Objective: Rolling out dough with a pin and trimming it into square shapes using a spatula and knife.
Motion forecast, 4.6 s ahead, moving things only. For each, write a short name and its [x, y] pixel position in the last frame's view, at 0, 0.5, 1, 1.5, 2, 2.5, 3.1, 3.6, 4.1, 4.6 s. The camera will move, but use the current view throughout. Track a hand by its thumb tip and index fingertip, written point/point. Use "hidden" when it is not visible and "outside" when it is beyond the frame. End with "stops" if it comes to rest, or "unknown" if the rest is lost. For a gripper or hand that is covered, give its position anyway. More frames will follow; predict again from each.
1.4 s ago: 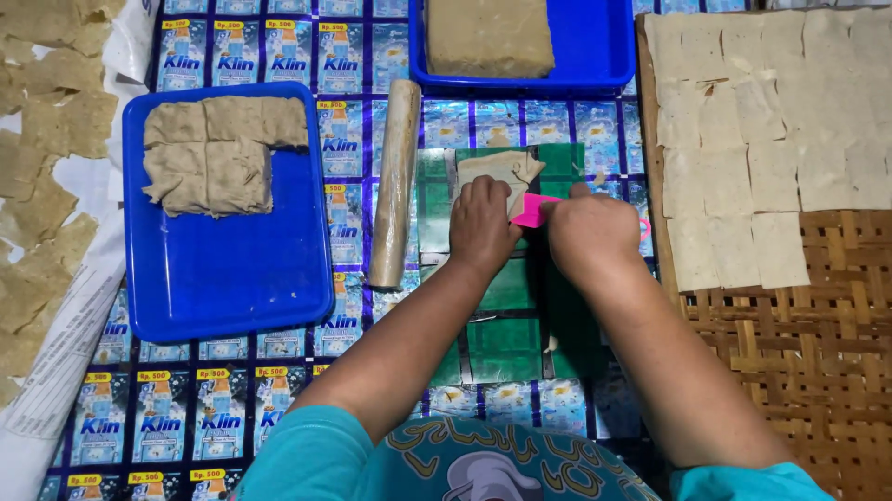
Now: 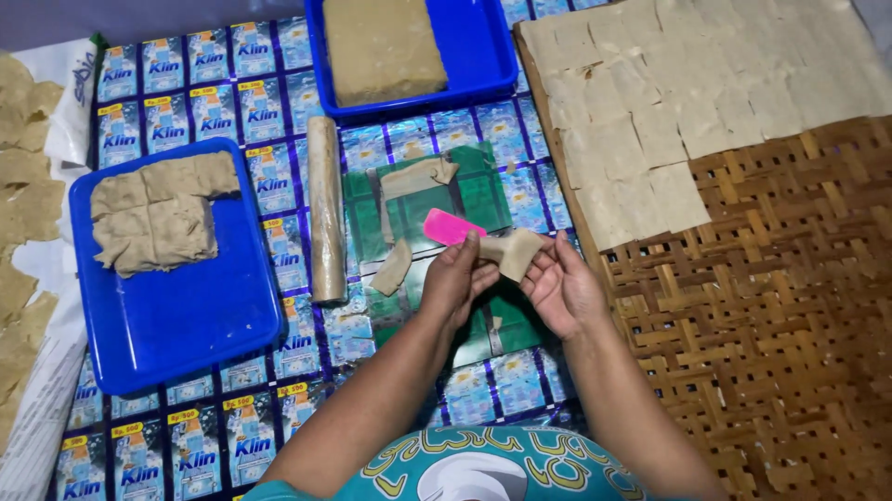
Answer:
pink plastic spatula: [471, 237] [478, 236] [478, 236] [478, 236] [478, 236] [478, 236] [472, 237] [469, 260] [454, 239] [347, 291]
thin dough square: [517, 252] [699, 224] [714, 157] [709, 176] [714, 177] [714, 181] [706, 189] stops
small dough trimming: [392, 267] [392, 267] [392, 267] [392, 267] [392, 267] [392, 267] [392, 267] [392, 267] [404, 222] [397, 218]
left hand: [471, 233]/[480, 246] [524, 290]/[527, 272] [521, 287]/[520, 263] [523, 285]/[520, 261] [522, 284]/[520, 262] [522, 284]/[520, 263] [497, 272]/[503, 255] [363, 305]/[346, 282] [364, 306]/[344, 281] [281, 335]/[286, 306]
right hand: [563, 234]/[537, 237] [741, 220]/[726, 215] [740, 180]/[746, 164] [732, 201]/[746, 178] [736, 208]/[743, 183] [742, 211]/[748, 187] [538, 257]/[529, 238] [500, 279]/[484, 263] [478, 272]/[470, 275] [365, 327]/[351, 296]

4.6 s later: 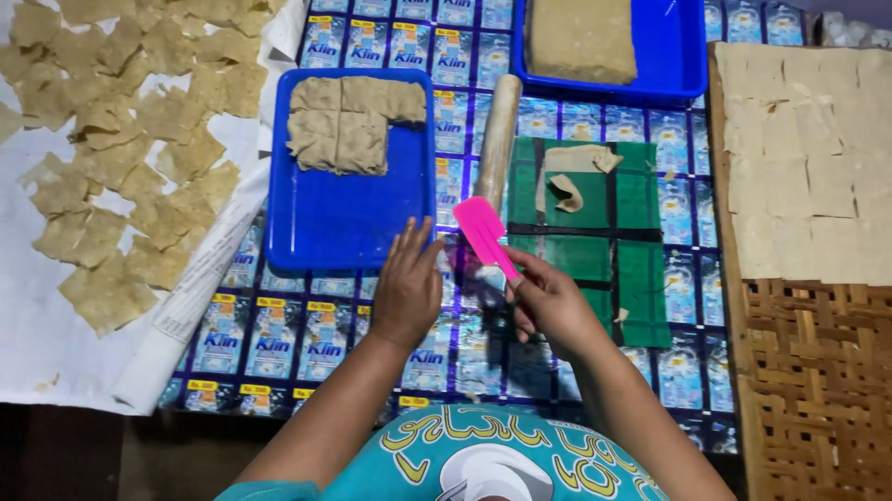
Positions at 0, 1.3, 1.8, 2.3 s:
pink plastic spatula: [492, 246] [339, 178] [402, 203] [624, 238]
thick dough chunk: [362, 143] [337, 148] [330, 145] [529, 162]
left hand: [433, 265]/[444, 241] [323, 146]/[319, 160] [311, 151]/[306, 145] [517, 159]/[517, 143]
right hand: [518, 281]/[506, 250] [369, 234]/[344, 192] [424, 247]/[409, 207] [632, 283]/[629, 248]

